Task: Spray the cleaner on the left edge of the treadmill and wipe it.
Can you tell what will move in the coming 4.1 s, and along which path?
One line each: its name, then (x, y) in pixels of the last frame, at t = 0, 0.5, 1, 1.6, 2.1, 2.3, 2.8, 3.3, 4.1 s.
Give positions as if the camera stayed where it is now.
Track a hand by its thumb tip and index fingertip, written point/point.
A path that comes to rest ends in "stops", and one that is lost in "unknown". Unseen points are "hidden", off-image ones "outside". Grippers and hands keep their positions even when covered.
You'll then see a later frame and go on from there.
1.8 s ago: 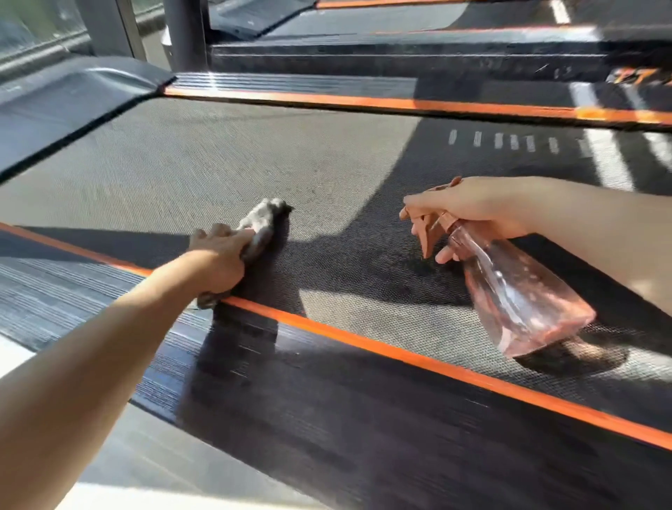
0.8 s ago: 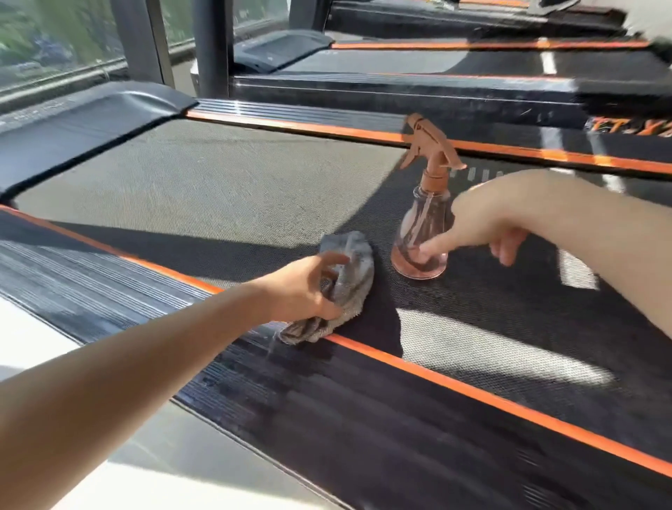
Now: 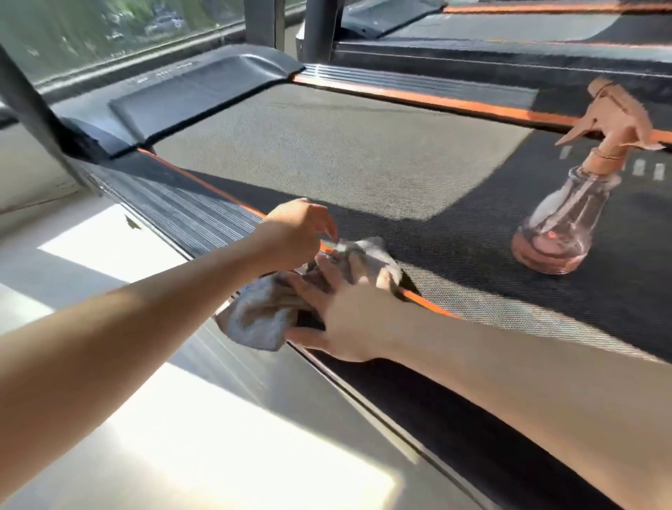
gray towel: (294, 294) (320, 336) (377, 325) (376, 325) (419, 359) (377, 324) (345, 287) (329, 286) (429, 289)
left hand: (307, 234)/(336, 233) (353, 240)/(378, 240) (374, 293)/(380, 253) (348, 269)/(370, 249) (388, 321)/(378, 274) (323, 278)/(320, 244) (294, 203)/(298, 214) (281, 231)/(290, 208) (413, 269)/(403, 257)
right hand: (282, 334)/(285, 272) (311, 310)/(323, 257) (365, 308)/(379, 248) (333, 308)/(369, 275) (386, 376)/(390, 283) (304, 324)/(331, 252) (337, 260)/(334, 257) (339, 268)/(340, 223) (564, 242)/(580, 276)

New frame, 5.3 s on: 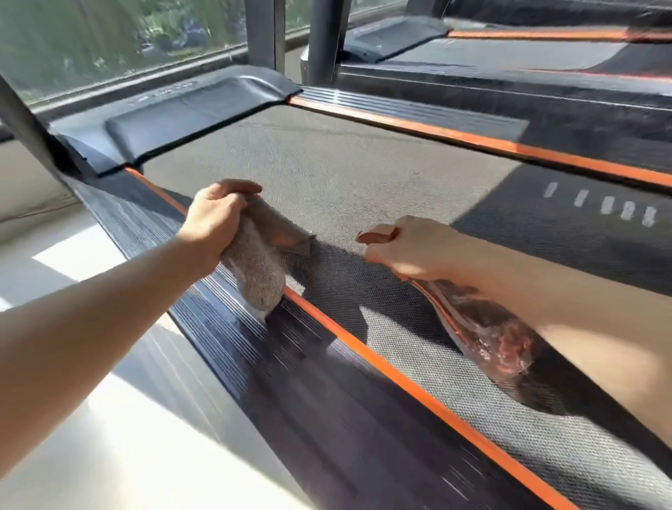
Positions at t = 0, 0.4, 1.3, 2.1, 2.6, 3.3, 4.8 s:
gray towel: (257, 250) (246, 267) (231, 270) (221, 276) (218, 266) (288, 284) (247, 240)
pink spray bottle: (472, 315) (441, 299) (361, 288) (407, 308) (369, 287) (383, 278) (352, 264)
left hand: (242, 208)/(263, 188) (241, 236)/(260, 206) (227, 237)/(230, 229) (203, 260)/(196, 219) (221, 228)/(239, 174) (298, 273)/(333, 266) (247, 242)/(269, 228)
right hand: (363, 248)/(376, 258) (342, 236)/(352, 245) (255, 233)/(282, 242) (311, 236)/(326, 257) (277, 218)/(291, 244) (295, 209)/(308, 225) (269, 201)/(286, 220)

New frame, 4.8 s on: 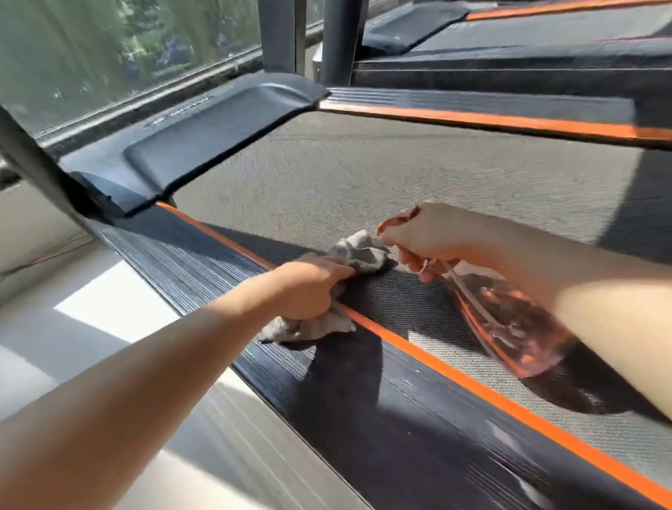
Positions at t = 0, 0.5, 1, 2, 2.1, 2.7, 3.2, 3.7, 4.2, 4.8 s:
gray towel: (331, 284) (353, 329) (278, 280) (336, 341) (278, 290) (245, 271) (303, 289) (270, 262) (385, 308) (444, 320)
pink spray bottle: (494, 310) (456, 310) (483, 315) (421, 298) (402, 287) (384, 303) (449, 321) (470, 321) (515, 321) (518, 313)
left hand: (334, 288)/(354, 265) (376, 304)/(394, 291) (267, 263)/(256, 243) (348, 328)/(363, 300) (291, 277)/(298, 258) (251, 257)/(247, 241) (330, 273)/(311, 257) (279, 247)/(263, 236) (399, 284)/(402, 265) (461, 342)/(481, 308)
right hand: (370, 236)/(392, 258) (345, 224)/(365, 249) (356, 233)/(379, 257) (308, 227)/(332, 248) (294, 215)/(318, 234) (270, 281)/(317, 272) (327, 286)/(370, 280) (339, 256)/(371, 263) (377, 258)/(416, 262) (377, 249)/(421, 256)

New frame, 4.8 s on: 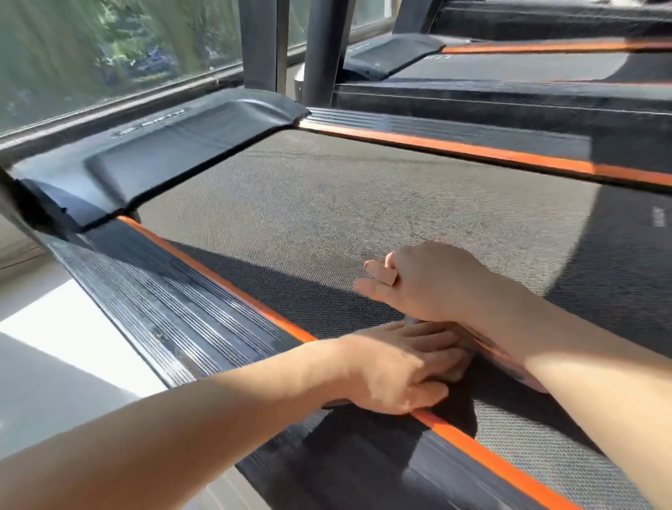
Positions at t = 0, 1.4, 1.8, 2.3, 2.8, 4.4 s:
gray towel: (420, 352) (324, 252) (323, 271) (289, 246) (296, 271) (387, 310)
pink spray bottle: (494, 349) (509, 360) (482, 345) (540, 335) (520, 337) (588, 356)
left hand: (437, 377)/(457, 340) (350, 231)/(350, 219) (302, 254)/(301, 210) (264, 242)/(282, 230) (305, 267)/(304, 255) (420, 328)/(428, 293)
right hand: (351, 278)/(397, 284) (360, 288)/(409, 288) (347, 310)/(389, 300) (378, 324)/(428, 323) (378, 315)/(390, 312) (437, 254)/(445, 269)

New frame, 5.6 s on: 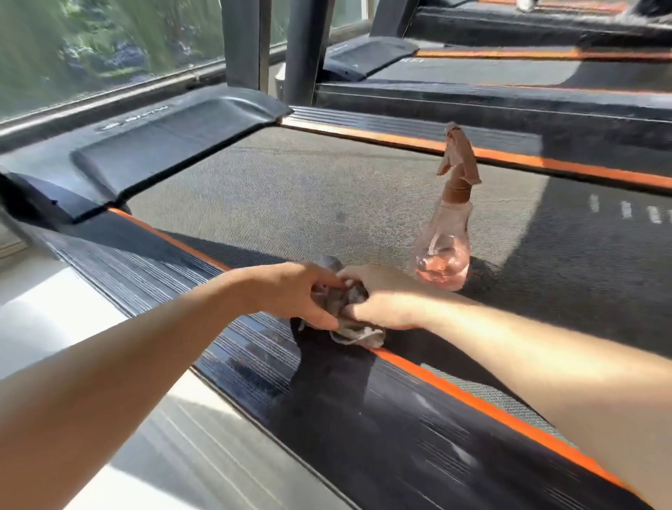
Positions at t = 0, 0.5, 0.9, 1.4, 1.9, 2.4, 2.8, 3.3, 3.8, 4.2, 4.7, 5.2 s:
gray towel: (344, 305) (297, 331) (271, 336) (309, 370) (320, 370) (220, 319) (199, 305) (182, 288) (157, 275) (153, 274) (157, 269) (93, 230)
left hand: (336, 324)/(349, 290) (282, 289)/(309, 259) (284, 289)/(300, 279) (314, 315)/(322, 302) (296, 345)/(298, 339) (198, 291)/(199, 285) (178, 300)/(184, 279) (168, 297)/(173, 271) (159, 277)/(148, 253) (157, 281)/(144, 251) (147, 285)/(147, 262) (86, 233)/(87, 215)
right hand: (345, 308)/(335, 288) (299, 310)/(316, 304) (263, 332)/(262, 305) (291, 373)/(281, 344) (311, 335)/(303, 323) (217, 297)/(212, 261) (192, 283)/(189, 255) (175, 286)/(202, 261) (160, 269)/(160, 247) (153, 269)/(150, 244) (142, 275)/(149, 239) (87, 232)/(99, 210)

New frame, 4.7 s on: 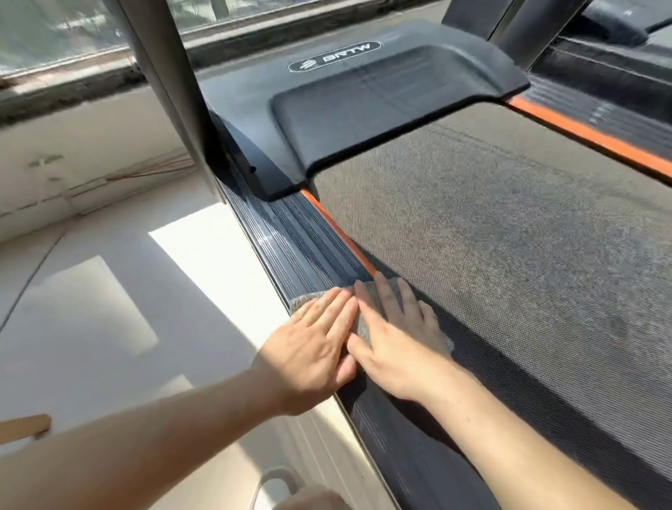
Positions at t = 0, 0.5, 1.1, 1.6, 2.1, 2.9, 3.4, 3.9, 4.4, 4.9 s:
gray towel: (362, 324) (287, 219) (306, 240) (328, 276) (340, 251) (342, 257) (465, 370) (491, 348) (608, 426) (583, 400)
left hand: (353, 349)/(347, 301) (286, 232)/(282, 198) (304, 257)/(305, 216) (329, 300)/(328, 250) (335, 259)/(339, 222) (351, 263)/(349, 233) (464, 393)/(479, 336) (481, 352)/(495, 313) (650, 501)/outside (621, 445)/(641, 394)
right hand: (349, 330)/(358, 276) (280, 220)/(293, 190) (300, 242)/(317, 209) (322, 285)/(335, 241) (338, 257)/(350, 224) (348, 270)/(356, 231) (460, 379)/(474, 342) (493, 369)/(493, 346) outside outside

